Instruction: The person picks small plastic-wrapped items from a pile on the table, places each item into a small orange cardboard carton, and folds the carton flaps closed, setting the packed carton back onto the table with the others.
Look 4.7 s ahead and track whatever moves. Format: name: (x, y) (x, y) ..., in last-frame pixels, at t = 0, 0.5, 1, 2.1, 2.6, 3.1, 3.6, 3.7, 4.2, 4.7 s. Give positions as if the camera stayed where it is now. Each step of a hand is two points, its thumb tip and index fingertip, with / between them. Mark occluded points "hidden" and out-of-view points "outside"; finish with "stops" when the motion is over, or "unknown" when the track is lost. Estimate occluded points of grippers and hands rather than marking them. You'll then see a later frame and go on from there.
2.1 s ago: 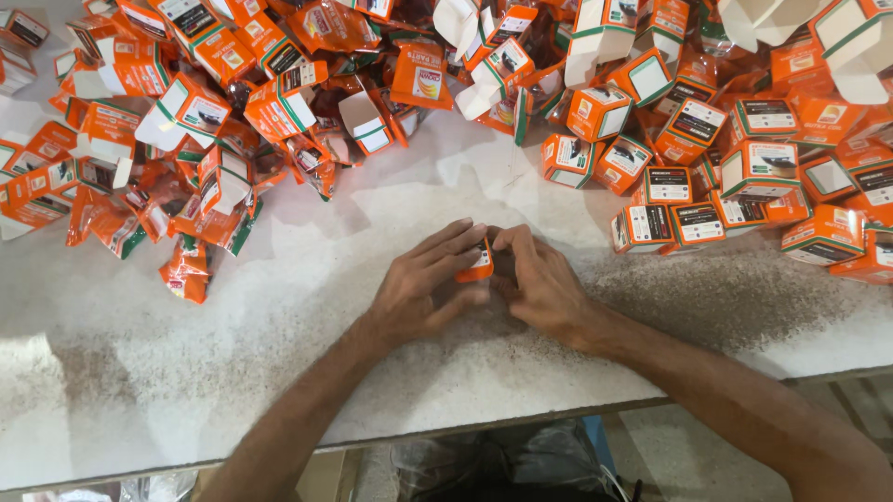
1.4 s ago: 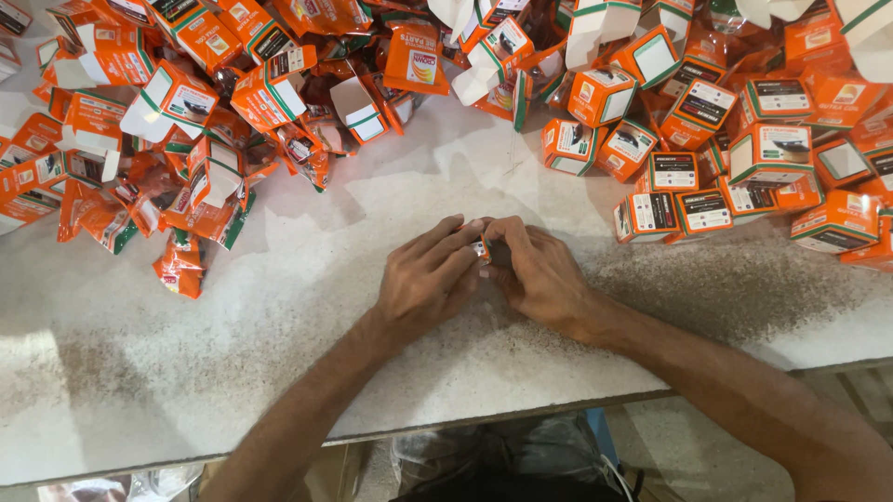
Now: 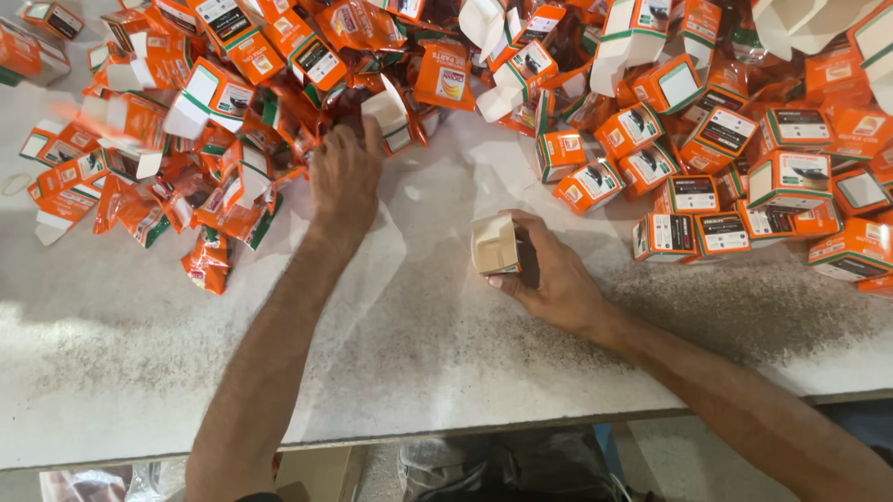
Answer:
small orange carton: (502, 247) (500, 258) (504, 260) (490, 255) (493, 251) (494, 252) (493, 257) (491, 255) (497, 269) (550, 192)
orange plastic-wrapped item: (332, 139) (377, 228) (496, 260) hidden hidden hidden hidden hidden hidden hidden
orange plastic-wrapped item: hidden (399, 198) hidden (441, 336) (441, 336) (441, 336) (441, 336) (441, 336) (441, 336) (416, 391)
left hand: (360, 170)/(358, 116) (396, 241)/(374, 208) (493, 269)/(484, 237) (486, 243)/(475, 244) (484, 274)/(486, 241) (474, 285)/(480, 272) (478, 282)/(482, 262) (477, 279)/(483, 262) (478, 309)/(487, 285) (409, 446)/(433, 350)
right hand: (494, 281)/(504, 218) (492, 293)/(495, 241) (497, 292)/(500, 239) (508, 280)/(498, 250) (509, 277)/(520, 238) (510, 282)/(501, 258) (504, 281)/(503, 253) (503, 279)/(501, 255) (518, 299)/(505, 284) (560, 216)/(553, 198)

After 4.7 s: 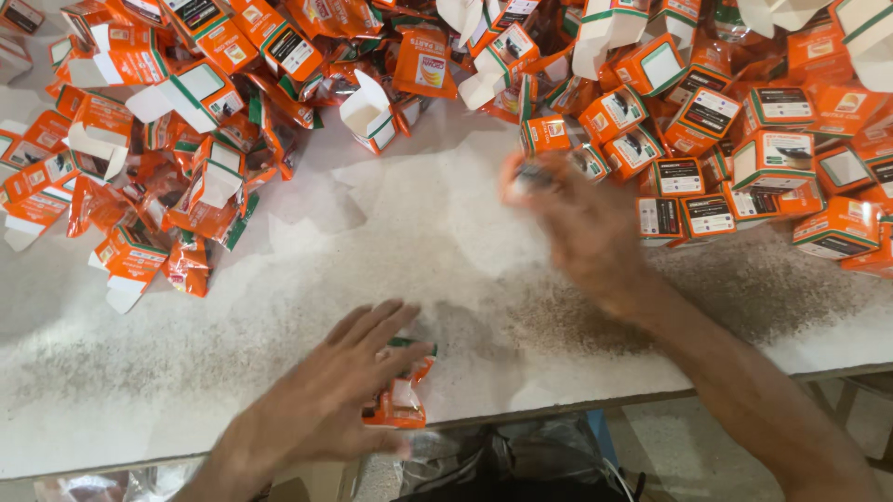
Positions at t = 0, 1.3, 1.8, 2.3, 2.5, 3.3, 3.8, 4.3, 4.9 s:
small orange carton: (534, 179) (646, 110) stops
small orange carton: (368, 114) (508, 217) (512, 250) (483, 237) (476, 234) (483, 241) (482, 245) (646, 67) (728, 24)
small orange carton: (504, 59) (504, 59) (504, 59) (504, 59) (504, 59) (504, 59) (504, 59) (504, 59) (513, 179)
orange plastic-wrapped item: (400, 388) (444, 232) (474, 252) (478, 241) (472, 238) hidden hidden hidden hidden
left hand: (402, 440)/(422, 343) (434, 248)/(466, 216) (470, 256)/(471, 240) (470, 235)/(463, 204) (475, 224)/(462, 203) (466, 243)/(476, 210) (473, 268)/(480, 243) (462, 189)/(460, 157) (470, 201)/(496, 172)
right hand: (546, 203)/(538, 185) (498, 247)/(519, 186) (496, 267)/(487, 233) (480, 273)/(483, 217) (485, 270)/(497, 204) (497, 262)/(499, 231) (495, 263)/(494, 237) (533, 192)/(554, 144) (510, 214)/(538, 141)

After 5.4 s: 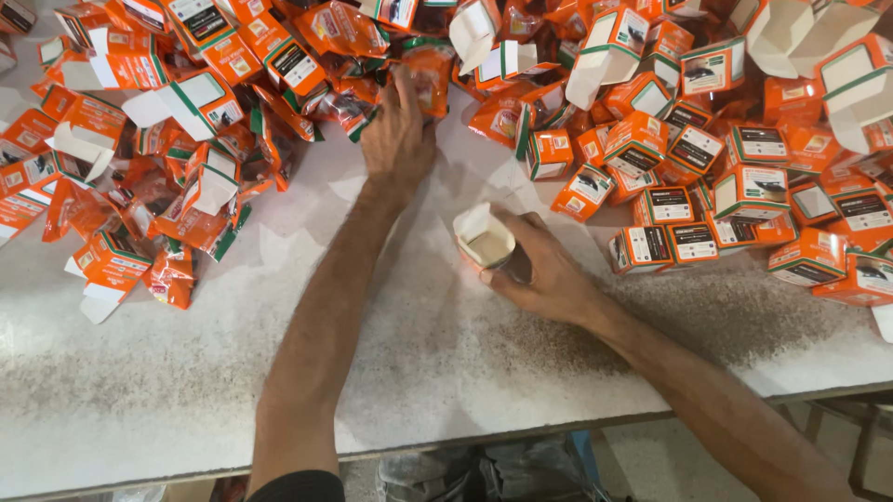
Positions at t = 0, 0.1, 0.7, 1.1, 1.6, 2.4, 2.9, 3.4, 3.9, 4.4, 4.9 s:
small orange carton: (488, 241) (490, 240) (476, 254) (475, 252) (483, 249) (465, 239) (470, 241) (475, 247) (493, 214) (567, 115) (567, 115)
small orange carton: (289, 63) (289, 63) (289, 63) (289, 63) (289, 63) (289, 63) (289, 63) (289, 63) (289, 63) (270, 7) (480, 241)
orange plastic-wrapped item: (424, 81) (421, 92) (389, 141) (382, 198) (391, 178) (391, 178) (391, 178) (391, 178) (391, 178) (391, 178) (406, 174)
orange plastic-wrapped item: (390, 147) (389, 152) (388, 174) (387, 238) (477, 252) (459, 238) hidden hidden hidden hidden hidden
left hand: (442, 115)/(406, 39) (436, 132)/(406, 56) (401, 189)/(383, 152) (379, 255)/(378, 209) (468, 284)/(484, 243) (472, 229)/(463, 223) (471, 232)/(465, 223) (471, 263)/(476, 245) (443, 252)/(449, 224) (297, 22)/(292, 14) (401, 192)/(411, 154)
right hand: (484, 274)/(496, 204) (480, 277)/(495, 209) (477, 287)/(484, 230) (474, 289)/(482, 242) (490, 283)/(487, 234) (484, 272)/(480, 221) (488, 270)/(485, 239) (487, 269)/(497, 231) (511, 234)/(515, 183) (491, 249)/(519, 184) (478, 267)/(484, 221)

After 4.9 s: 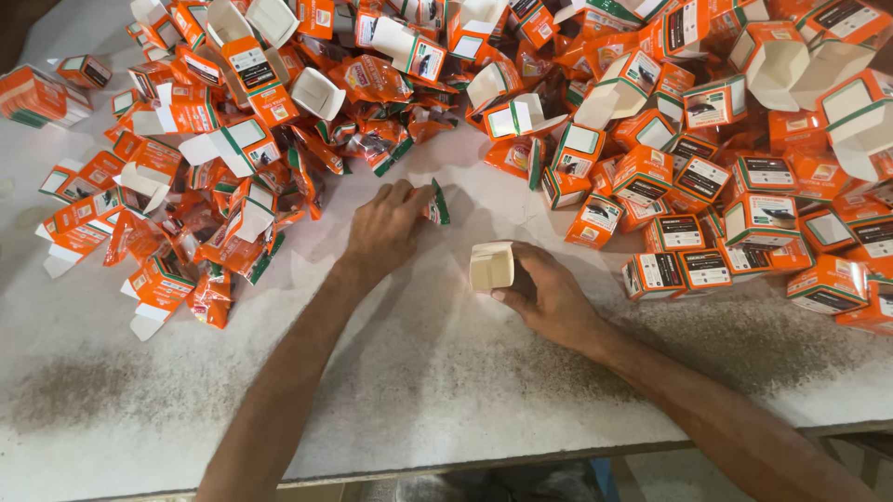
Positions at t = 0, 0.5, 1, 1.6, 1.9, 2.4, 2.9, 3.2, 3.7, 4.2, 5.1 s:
small orange carton: (497, 268) (503, 268) (489, 267) (486, 272) (489, 275) (500, 283) (625, 155) (673, 145) stops
small orange carton: (512, 117) (512, 117) (512, 117) (512, 117) (512, 117) (512, 117) (512, 117) (519, 115) (526, 252) (492, 270) (497, 278)
orange plastic-wrapped item: (427, 205) (488, 262) (486, 267) (486, 271) hidden hidden hidden hidden hidden hidden hidden
orange plastic-wrapped item: hidden hidden hidden hidden hidden hidden hidden hidden hidden (375, 215) (496, 278)
left hand: (422, 222)/(431, 186) (477, 291)/(490, 255) (481, 270)/(460, 240) (465, 264)/(476, 260) (477, 269)/(487, 246) (485, 291)/(490, 275) (481, 248)/(479, 215) (524, 123)/(517, 71) (440, 252)/(448, 227) (386, 233)/(387, 193) (478, 282)/(492, 252)
right hand: (496, 293)/(501, 249) (504, 296)/(501, 248) (494, 303)/(504, 247) (501, 301)/(491, 264) (502, 299)/(505, 265) (503, 299)/(502, 270) (561, 226)/(591, 195) (514, 271)/(523, 226) (507, 273)/(525, 230) (493, 298)/(498, 243) (494, 309)/(504, 257)

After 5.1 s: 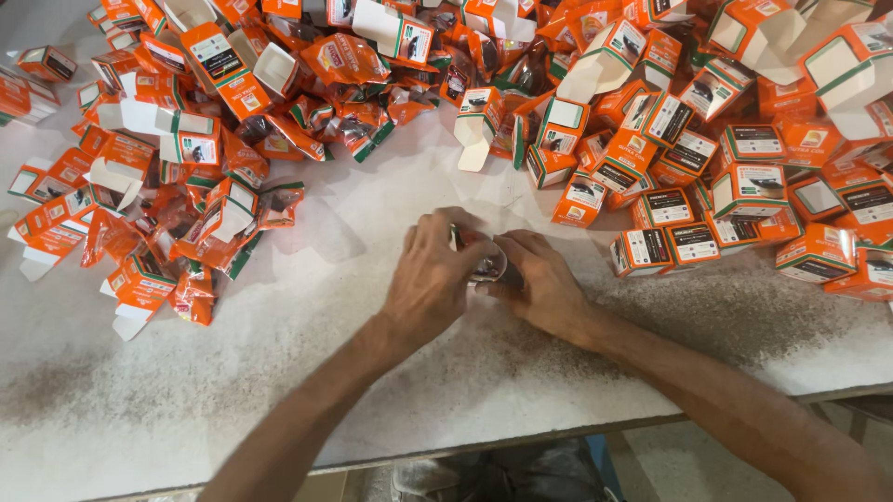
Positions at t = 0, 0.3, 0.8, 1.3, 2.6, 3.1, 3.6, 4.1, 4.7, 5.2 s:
small orange carton: (484, 261) (476, 253) (478, 258) (482, 265) (600, 88) stops
small orange carton: (477, 117) (477, 117) (477, 117) (477, 117) (510, 206) (479, 254) (499, 263) (482, 265) (488, 264) (472, 254)
orange plastic-wrapped item: (279, 204) (279, 204) (279, 204) (279, 204) (279, 204) (273, 205) (473, 269) (478, 266) (488, 260) (476, 257)
left hand: (465, 266)/(478, 235) (475, 250)/(472, 230) (460, 245)/(463, 247) (474, 286)/(479, 253) (492, 211)/(504, 183) (311, 224)/(312, 179) (473, 280)/(463, 263) (473, 275)/(478, 254) (471, 252)/(475, 240) (473, 241)/(468, 237)
right hand: (483, 292)/(492, 239) (484, 286)/(501, 226) (492, 287)/(486, 252) (497, 285)/(506, 248) (499, 262)/(537, 180) (478, 284)/(487, 223) (489, 294)/(485, 255) (476, 295)/(485, 245) (480, 293)/(479, 244) (481, 291)/(484, 235)

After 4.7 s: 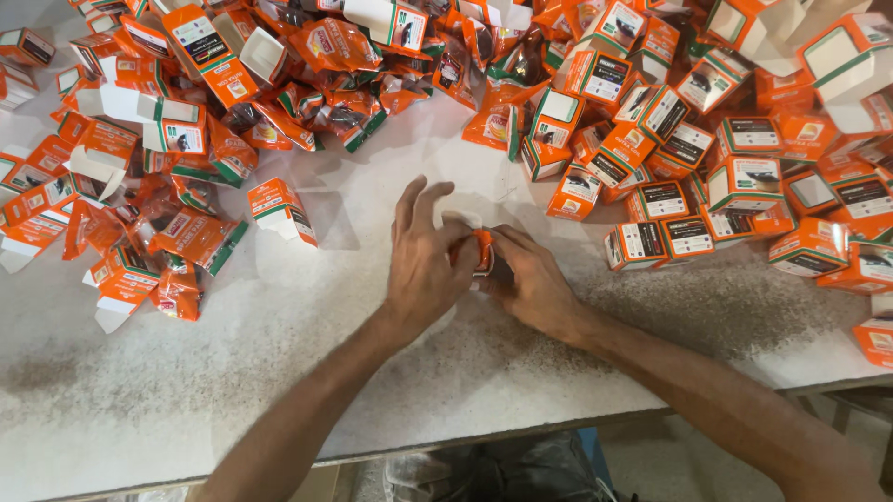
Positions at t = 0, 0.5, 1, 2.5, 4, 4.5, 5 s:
small orange carton: (481, 257) (466, 246) (470, 241) (712, 83) stops
small orange carton: (280, 211) (280, 211) (280, 211) (280, 211) (491, 199) (471, 235) (454, 234)
orange plastic-wrapped item: hidden hidden hidden hidden (397, 212) (455, 245) (454, 231)
left hand: (464, 245)/(469, 232) (467, 234)/(462, 229) (469, 225)/(467, 211) (375, 217)/(346, 172) (400, 209)/(391, 169) (449, 257)/(450, 222) (448, 232)/(435, 208)
right hand: (474, 286)/(473, 237) (474, 285)/(478, 228) (485, 268)/(481, 238) (504, 200)/(534, 147) (478, 230)/(500, 183) (480, 262)/(462, 215) (458, 267)/(465, 211)

